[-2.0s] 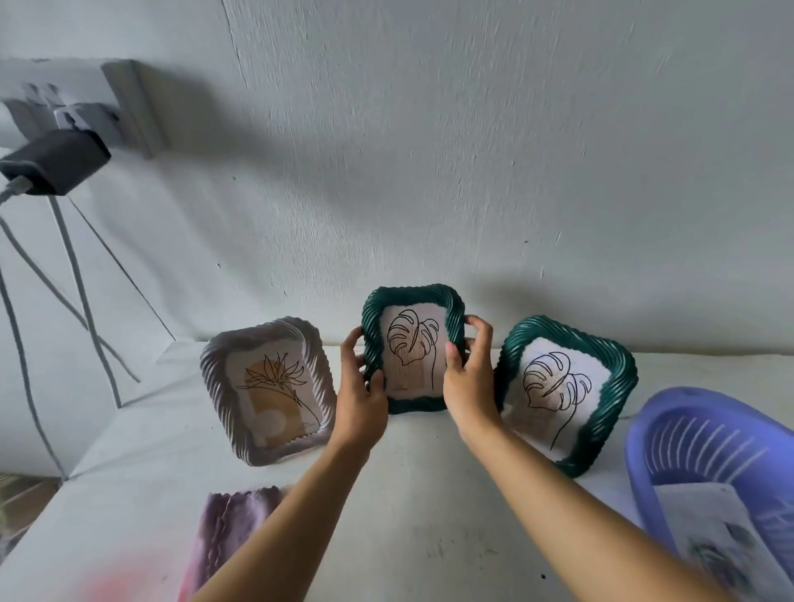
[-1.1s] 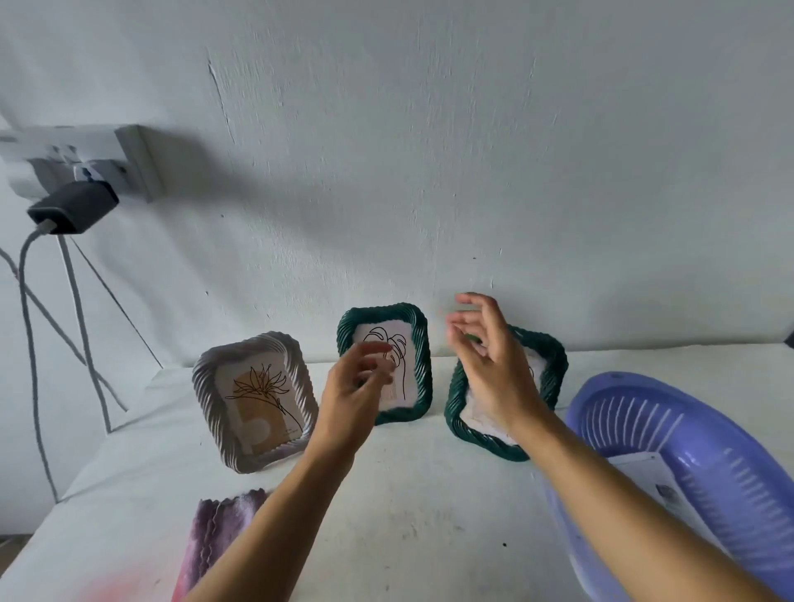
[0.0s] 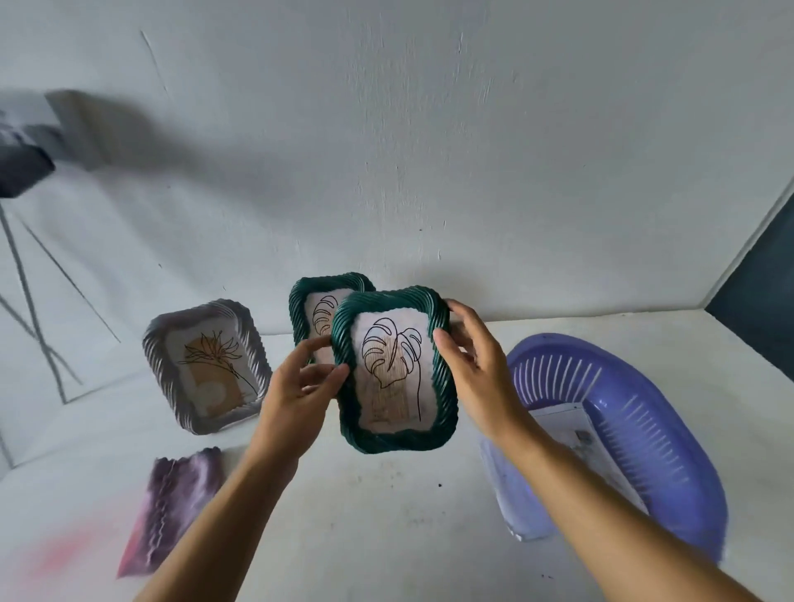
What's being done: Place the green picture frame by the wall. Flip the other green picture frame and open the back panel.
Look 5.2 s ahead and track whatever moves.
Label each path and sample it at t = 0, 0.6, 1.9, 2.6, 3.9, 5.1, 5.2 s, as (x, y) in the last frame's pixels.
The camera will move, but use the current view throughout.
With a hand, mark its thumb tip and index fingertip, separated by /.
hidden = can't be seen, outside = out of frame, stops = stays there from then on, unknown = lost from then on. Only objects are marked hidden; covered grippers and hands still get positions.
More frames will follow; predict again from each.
green picture frame: (393, 370) (387, 505) (336, 515) (343, 509) (346, 509) (339, 509) (339, 510)
paper with leaf print: (392, 370) (384, 499) hidden hidden hidden hidden hidden
left hand: (343, 368)/(340, 341) (328, 495)/(310, 456) (275, 508)/(282, 498) (319, 493)/(306, 461) (318, 490)/(299, 441) (288, 568)/(298, 507) (288, 567)/(298, 505)
right hand: (437, 332)/(433, 307) (413, 431)/(407, 420) (342, 497)/(334, 474) (358, 480)/(360, 453) (364, 474)/(367, 429) (402, 532)/(373, 510) (402, 531)/(372, 510)

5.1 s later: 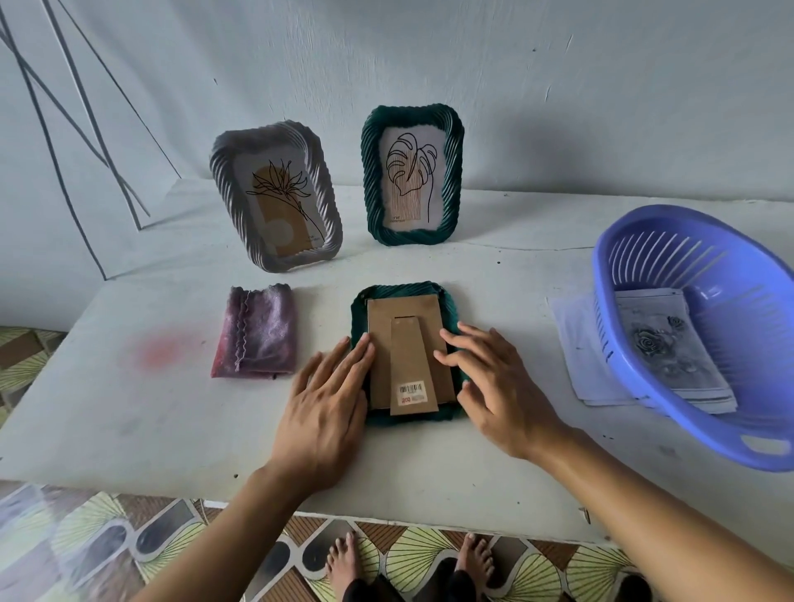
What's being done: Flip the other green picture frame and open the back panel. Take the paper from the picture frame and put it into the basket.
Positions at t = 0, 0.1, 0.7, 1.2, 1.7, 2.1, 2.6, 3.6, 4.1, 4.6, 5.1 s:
green picture frame: (407, 353) (407, 353) (410, 353) (420, 360) (423, 358) (422, 361) (419, 361) (418, 361) (421, 360) (427, 359) (437, 363)
brown cardboard back panel: (408, 353) (409, 353) (412, 351) (422, 354) (424, 348) (423, 350) (385, 312) (324, 349) (338, 355) stops
left hand: (362, 391)/(370, 343) (363, 389)/(370, 342) (433, 346)/(414, 316) (436, 341)/(422, 345) (425, 337)/(427, 334) (426, 340)/(429, 316) (374, 289)/(380, 268) (354, 326)/(346, 336) (378, 347)/(377, 329) (343, 354)/(367, 314) (418, 373)/(410, 349)
right hand: (470, 379)/(440, 358) (471, 378)/(440, 358) (460, 348)/(449, 325) (472, 358)/(459, 322) (469, 347)/(460, 323) (467, 346)/(461, 321) (455, 356)/(455, 339) (452, 358)/(452, 334) (452, 356)/(455, 334) (464, 353)/(462, 330) (469, 359)/(467, 332)

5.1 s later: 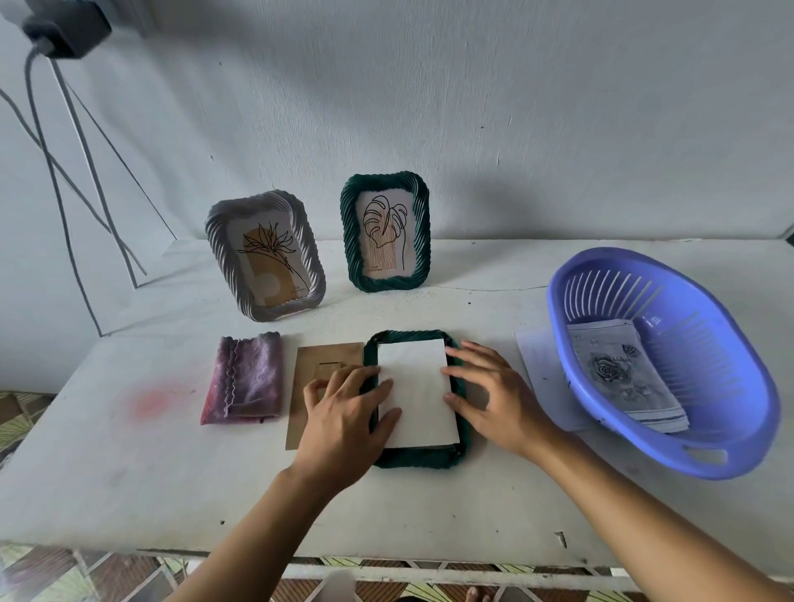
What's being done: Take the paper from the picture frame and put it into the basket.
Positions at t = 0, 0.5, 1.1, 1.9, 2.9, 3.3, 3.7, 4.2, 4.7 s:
paper with leaf print: (414, 393) (417, 394) (418, 392) (428, 344) (562, 341) (582, 369) (577, 380) (560, 397) (560, 397)
purple plastic basket: (663, 361) (663, 361) (663, 361) (663, 361) (691, 351) (695, 352) (694, 354) (665, 366) (665, 366)
left hand: (397, 409)/(391, 387) (401, 405)/(388, 372) (403, 404)/(381, 351) (399, 331)/(373, 297) (523, 326)/(521, 305) (547, 352)/(542, 330) (548, 371)/(539, 342) (524, 329)/(537, 316) (574, 341)/(562, 300)
right hand: (446, 393)/(442, 368) (429, 373)/(440, 338) (419, 372)/(431, 336) (447, 307)/(453, 282) (617, 295)/(614, 262) (631, 294)/(627, 258) (605, 306)/(600, 267) (577, 321)/(577, 291) (616, 343)/(619, 308)

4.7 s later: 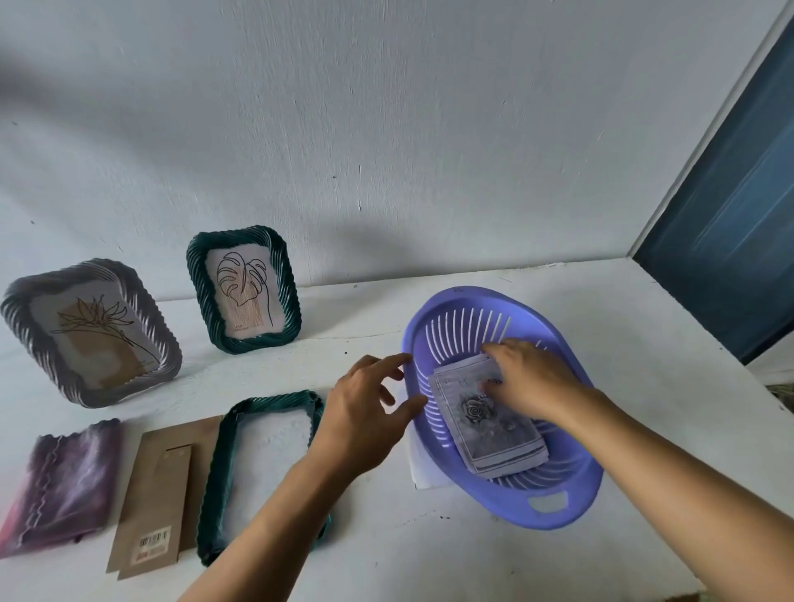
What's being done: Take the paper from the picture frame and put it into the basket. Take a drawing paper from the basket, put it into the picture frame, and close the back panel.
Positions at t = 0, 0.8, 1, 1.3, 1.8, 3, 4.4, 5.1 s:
green picture frame: (264, 472) (264, 472) (264, 472) (264, 472) (264, 472) (263, 479) (275, 459) (275, 460)
paper with rose drawing: (485, 411) (488, 402) (478, 381) (425, 362) (261, 429) (273, 480) (284, 452) (285, 453)
left hand: (422, 392)/(411, 350) (427, 395)/(417, 348) (422, 397)/(416, 360) (362, 379)/(363, 377) (244, 420)/(242, 378) (230, 495)/(245, 458) (250, 492)/(256, 431) (242, 499)/(256, 448)
right hand: (479, 381)/(482, 344) (484, 349)/(491, 350) (475, 327)/(480, 335) (419, 302)/(425, 308) (254, 371)/(234, 387) (301, 451)/(308, 437) (311, 463)/(314, 411) (310, 470)/(318, 422)

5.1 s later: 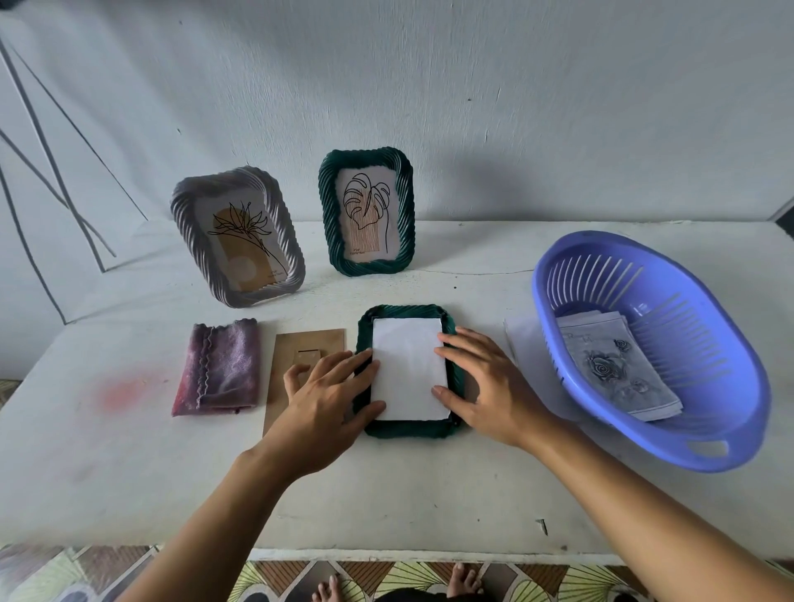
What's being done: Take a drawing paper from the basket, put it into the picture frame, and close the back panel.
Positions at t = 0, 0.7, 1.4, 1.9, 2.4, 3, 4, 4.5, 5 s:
brown cardboard back panel: (301, 377) (301, 377) (301, 377) (301, 377) (308, 385) (301, 379) (400, 375) (405, 373) (408, 369)
left hand: (381, 400)/(380, 360) (381, 399)/(378, 362) (379, 399)/(376, 362) (380, 399)/(376, 364) (334, 373)/(322, 361) (316, 357)/(324, 355) (416, 351)/(407, 352) (421, 345)/(409, 352) (426, 340)/(412, 348)
right hand: (435, 386)/(436, 346) (443, 390)/(441, 367) stops

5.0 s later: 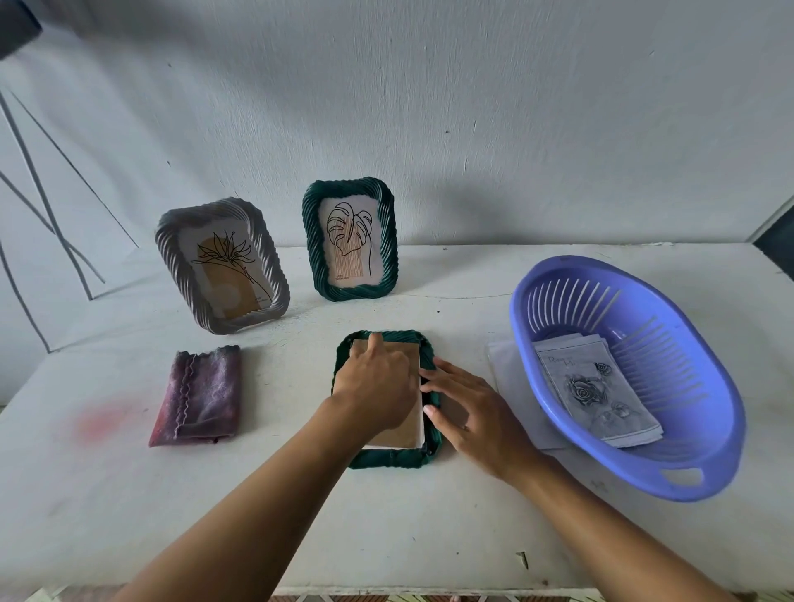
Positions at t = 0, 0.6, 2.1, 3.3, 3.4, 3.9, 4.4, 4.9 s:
left hand: (405, 366)/(393, 374) (338, 408)/(350, 383) (356, 460)/(351, 430) (340, 435)/(342, 397) (334, 408)/(339, 379) (369, 389)/(357, 363) (373, 397)/(366, 380) (379, 413)/(363, 372)
right hand: (426, 405)/(420, 389) (428, 405)/(422, 389) (427, 420)/(423, 410) (429, 399)/(426, 382) (429, 392)/(426, 378) (422, 387)/(420, 376) stops

